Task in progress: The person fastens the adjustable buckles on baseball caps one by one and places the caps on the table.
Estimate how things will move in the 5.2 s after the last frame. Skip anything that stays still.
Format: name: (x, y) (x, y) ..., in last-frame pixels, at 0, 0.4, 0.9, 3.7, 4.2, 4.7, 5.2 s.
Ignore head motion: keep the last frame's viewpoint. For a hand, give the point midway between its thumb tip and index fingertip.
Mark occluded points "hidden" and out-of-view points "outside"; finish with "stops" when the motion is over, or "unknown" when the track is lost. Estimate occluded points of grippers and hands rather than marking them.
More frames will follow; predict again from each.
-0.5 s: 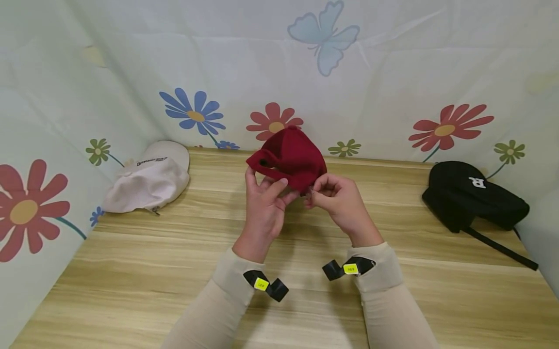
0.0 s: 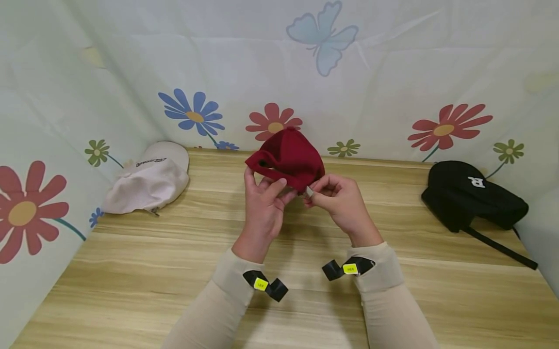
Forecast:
left hand: (268, 167) (266, 166) (269, 168) (292, 183) stops
right hand: (304, 193) (302, 193) (306, 192) (301, 180) stops

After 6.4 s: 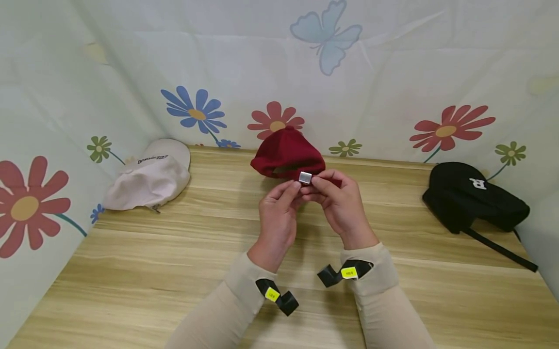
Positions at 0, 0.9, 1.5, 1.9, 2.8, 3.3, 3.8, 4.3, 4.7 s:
red baseball cap: (287, 154) (291, 152) (294, 151) (294, 150) (296, 150) (294, 151) (291, 151) (284, 161) (289, 180)
left hand: (293, 181) (292, 181) (288, 180) (278, 175) (280, 176) (281, 174) (275, 171) (276, 178) (257, 188)
right hand: (309, 179) (309, 177) (304, 177) (306, 177) (305, 177) (301, 179) (326, 179) (312, 184) (311, 189)

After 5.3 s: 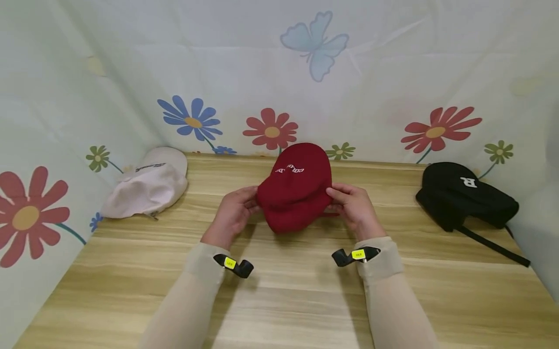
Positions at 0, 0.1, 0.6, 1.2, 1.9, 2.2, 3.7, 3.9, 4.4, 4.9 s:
left hand: (255, 188) (260, 191) (263, 194) (264, 196) (263, 196) (263, 195) (203, 174) (182, 171) (128, 184) (102, 203)
right hand: (319, 187) (322, 186) (320, 188) (321, 191) (321, 193) (322, 193) (260, 172) (249, 174) (229, 177) (224, 181)

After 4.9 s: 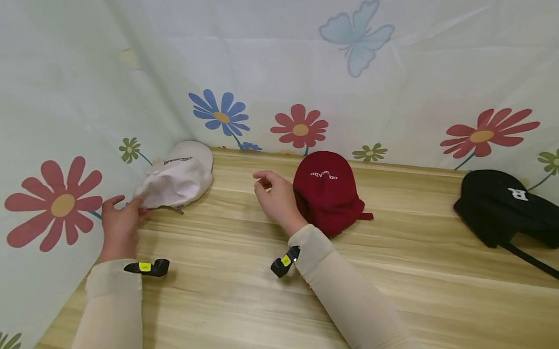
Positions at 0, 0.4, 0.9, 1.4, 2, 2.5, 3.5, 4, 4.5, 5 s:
white baseball cap: (178, 177) (176, 178) (178, 180) (206, 175) (233, 182) (241, 186) (246, 182) (248, 181) (247, 174) (250, 171)
left hand: (132, 194) (139, 195) (139, 186) (162, 189) (181, 185) (187, 185) (189, 186) (190, 187) (188, 187) (197, 193)
right hand: (251, 178) (249, 182) (246, 187) (225, 202) (227, 219) (228, 218) (231, 210) (232, 209) (244, 199) (251, 191)

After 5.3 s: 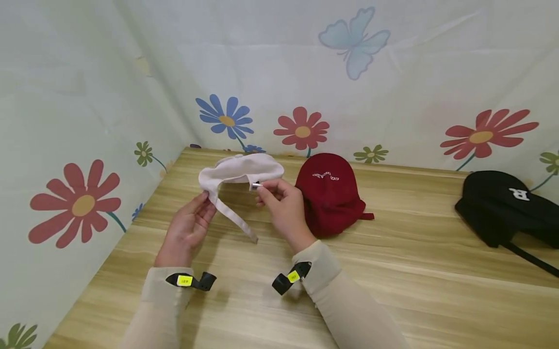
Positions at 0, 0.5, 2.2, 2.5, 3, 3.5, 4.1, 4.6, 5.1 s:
white baseball cap: (243, 170) (247, 166) (257, 160) (257, 160) (259, 157) (259, 157) (258, 159) (257, 164) (256, 164)
left hand: (206, 192) (215, 192) (223, 173) stops
right hand: (254, 188) (258, 184) (273, 176) (273, 176) (274, 176) (273, 174) (268, 179) stops

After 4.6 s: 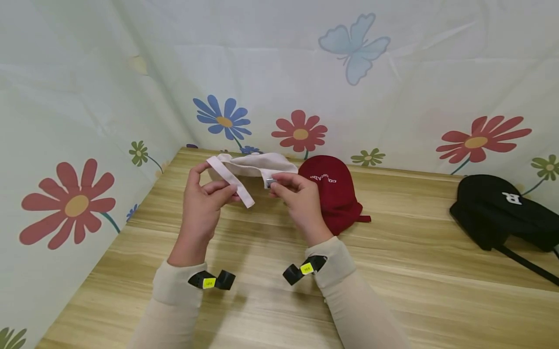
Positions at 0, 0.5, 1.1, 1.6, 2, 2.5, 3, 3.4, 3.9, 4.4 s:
white baseball cap: (256, 166) (254, 165) (247, 172) stops
right hand: (267, 180) (265, 181) (258, 186) stops

